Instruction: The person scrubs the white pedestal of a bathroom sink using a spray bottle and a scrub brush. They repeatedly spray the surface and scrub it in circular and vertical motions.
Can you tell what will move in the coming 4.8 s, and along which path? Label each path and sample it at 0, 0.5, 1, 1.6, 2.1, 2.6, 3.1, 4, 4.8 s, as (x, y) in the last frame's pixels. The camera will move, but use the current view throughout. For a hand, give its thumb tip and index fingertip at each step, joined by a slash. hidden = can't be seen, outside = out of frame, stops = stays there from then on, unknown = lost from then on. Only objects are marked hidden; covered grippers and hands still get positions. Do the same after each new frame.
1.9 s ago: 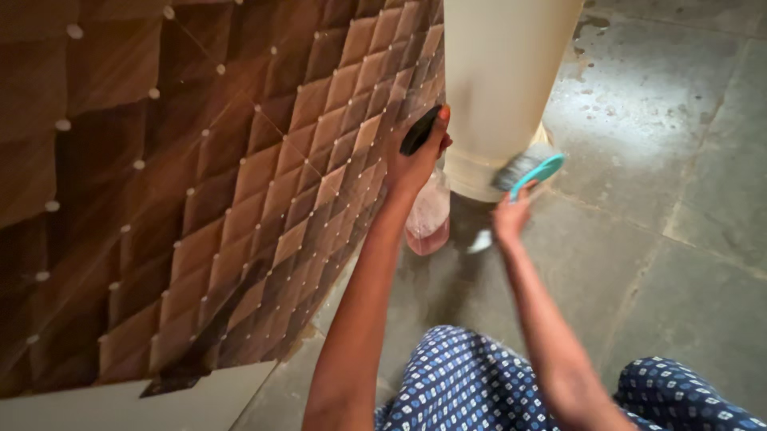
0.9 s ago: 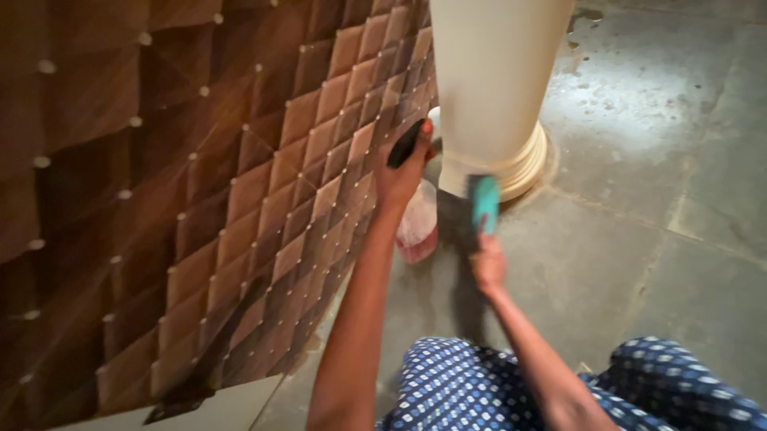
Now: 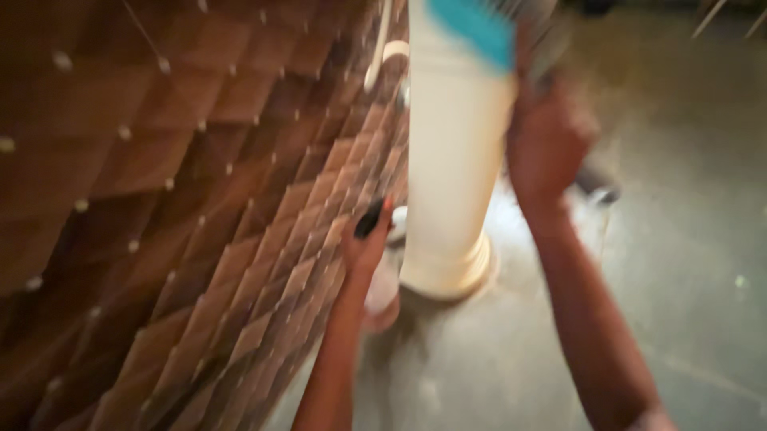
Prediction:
teal scrub brush with grey handle: (503, 60) (449, 259) (459, 194) (476, 82) (456, 286) (486, 92) (462, 220) (442, 240) (468, 296)
left hand: (389, 207)/(388, 218) (401, 211)/(396, 218) (400, 196)/(400, 212) (391, 189)/(390, 209) (400, 195)/(402, 216) (391, 186)/(397, 207) (399, 191)/(401, 221) (386, 194)/(391, 219) (388, 189)/(393, 214)
right hand: (533, 91)/(533, 44) (471, 274)/(446, 245) (479, 206)/(453, 181) (518, 96)/(498, 44) (462, 288)/(440, 272) (526, 113)/(505, 63) (482, 225)/(449, 201) (457, 237)/(435, 216) (481, 295)/(462, 279)

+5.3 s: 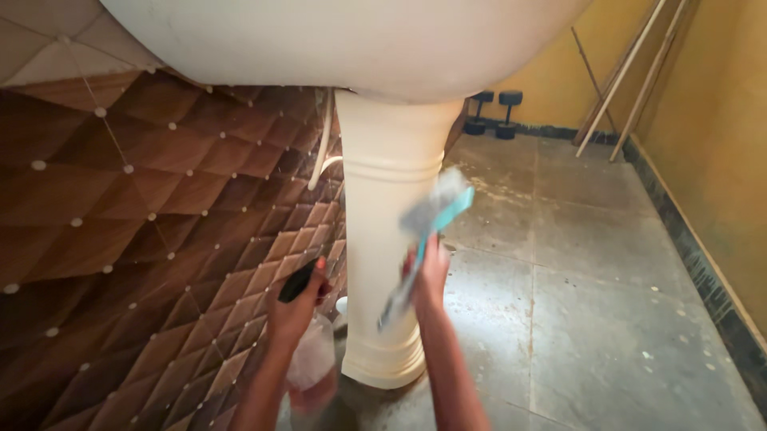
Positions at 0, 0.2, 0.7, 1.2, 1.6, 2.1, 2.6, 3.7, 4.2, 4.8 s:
teal scrub brush with grey handle: (435, 227) (419, 362) (438, 196) (425, 374) (434, 345) (421, 177) (458, 171) (405, 188) (415, 209) (405, 219)
right hand: (434, 232)/(419, 243) (420, 348)/(408, 359) (437, 208)/(430, 212) (414, 369)/(409, 383) (430, 350)/(427, 358) (442, 183)/(424, 173) (465, 179)/(436, 168) (403, 211)/(381, 215) (408, 226)/(395, 230) (406, 241)/(422, 240)

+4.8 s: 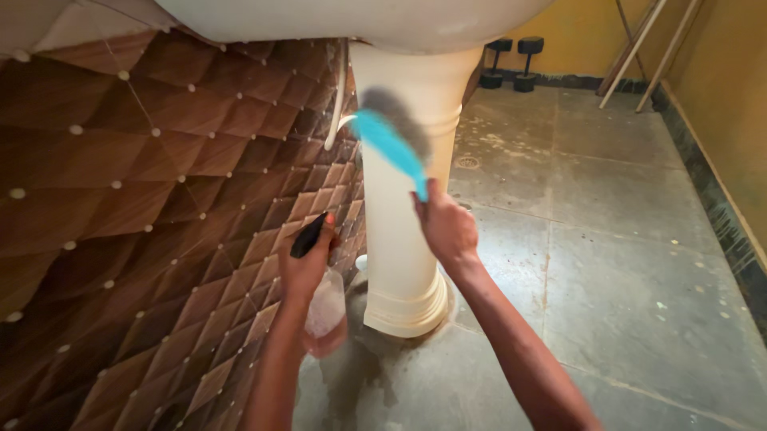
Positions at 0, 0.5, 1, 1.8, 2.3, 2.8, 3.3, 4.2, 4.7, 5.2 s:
clear spray bottle with black trigger: (322, 297) (328, 297) (326, 296) (331, 295) (339, 302) (346, 319) (334, 318) (341, 332) stops
teal scrub brush with grey handle: (413, 170) (397, 335) (432, 184) (440, 203) (439, 295) (443, 321) (398, 321) (432, 314) (436, 305) (429, 319)
left hand: (331, 218)/(334, 242) (338, 222)/(342, 241) (332, 222)/(338, 241) (341, 223)/(343, 245) (350, 232)/(352, 249) (363, 246)/(365, 261) (353, 252)/(352, 262) (361, 258)/(360, 277) stops
right hand: (415, 193)/(432, 191) (411, 337)/(412, 334) (424, 207)/(439, 204) (444, 225)/(431, 231) (436, 293)/(432, 301) (436, 321)/(434, 326) (389, 324)/(388, 330) (422, 311)/(417, 323) (428, 298)/(425, 305) (420, 314)/(418, 323)

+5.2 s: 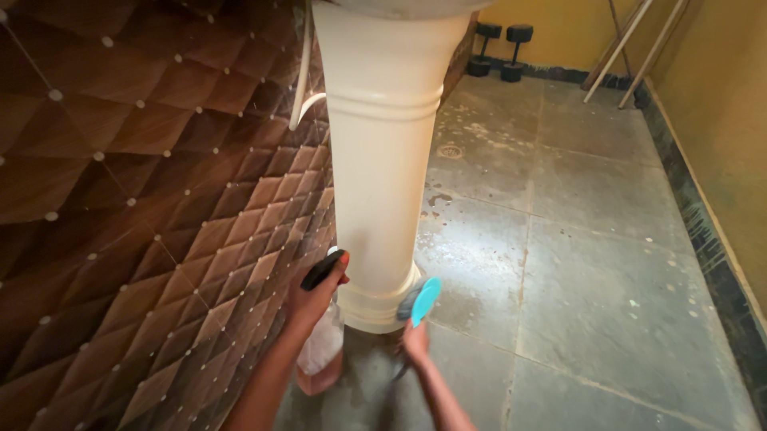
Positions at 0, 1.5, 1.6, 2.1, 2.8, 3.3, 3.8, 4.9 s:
clear spray bottle with black trigger: (322, 335) (304, 327) (304, 328) (300, 339) (318, 292) (327, 284) (308, 288) (301, 297)
teal scrub brush with grey handle: (417, 317) (393, 313) (405, 322) (362, 328) (408, 319) (386, 327) (402, 220) (387, 294)
left hand: (346, 259)/(344, 280) (323, 252)/(321, 271) (320, 250)/(322, 272) (320, 266)/(322, 279) (336, 232)/(324, 234) (333, 213)/(333, 224) (308, 218)/(308, 228) (301, 220)/(305, 235)
right hand: (407, 312)/(405, 321) (406, 324)/(398, 305) (419, 336)/(411, 314) (372, 343)/(373, 322) (413, 336)/(412, 344) (389, 356)/(391, 335) (420, 256)/(416, 226) (409, 308)/(395, 283)

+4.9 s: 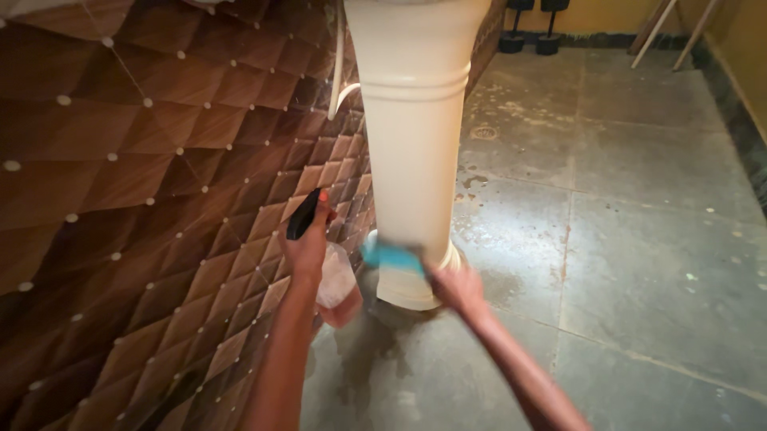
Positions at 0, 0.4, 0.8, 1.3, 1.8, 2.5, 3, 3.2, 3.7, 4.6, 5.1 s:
clear spray bottle with black trigger: (331, 268) (333, 268) (328, 266) (333, 270) (340, 271) (328, 286) (338, 281) (340, 271) (336, 266) (335, 272) (340, 268)
teal scrub brush with grey handle: (415, 265) (416, 220) (407, 235) (421, 291) (435, 157) (473, 115) (456, 262) (458, 150) (433, 262) (452, 98) (448, 229)
left hand: (325, 195)/(330, 210) (329, 198)/(333, 207) (325, 197)/(329, 206) (330, 199)/(332, 212) (336, 201)/(336, 203) (329, 210)/(331, 224) (339, 209)/(344, 217) (344, 204)/(346, 215) (341, 197)/(344, 207) stops
right hand: (437, 277)/(422, 254) (448, 246)/(428, 221) (434, 256)/(424, 232) (450, 301)/(424, 287) (433, 202)/(434, 185) (477, 153)/(468, 144) (451, 268)/(445, 270) (453, 189)/(449, 180) (426, 263)/(420, 268) (437, 144)/(441, 130) (441, 232)/(439, 236)

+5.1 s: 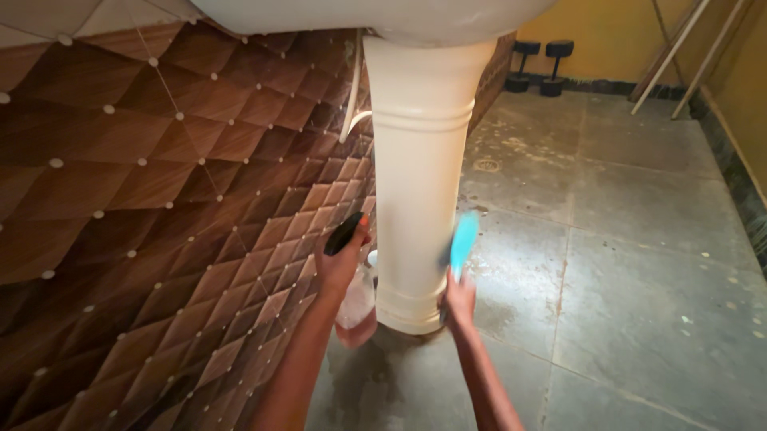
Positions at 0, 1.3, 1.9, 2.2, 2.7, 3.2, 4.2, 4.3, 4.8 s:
teal scrub brush with grey handle: (457, 262) (444, 310) (442, 328) (434, 201) (439, 314) (394, 277) (415, 306) (433, 314) (429, 321)
left hand: (364, 225)/(364, 234) (382, 242)/(363, 226) (368, 232)/(356, 233) (363, 225)/(359, 228) (354, 229)/(348, 228) (346, 230)/(340, 231) (348, 229)/(341, 233) (346, 228)/(342, 237) (351, 233)/(347, 238)
right hand: (449, 264)/(447, 268) (439, 312)/(436, 312) (436, 323)/(430, 325) (421, 235)/(421, 229) (433, 324)/(444, 314) (420, 306)/(399, 282) (437, 328)/(423, 308) (452, 334)/(436, 314) (448, 341)/(435, 319)

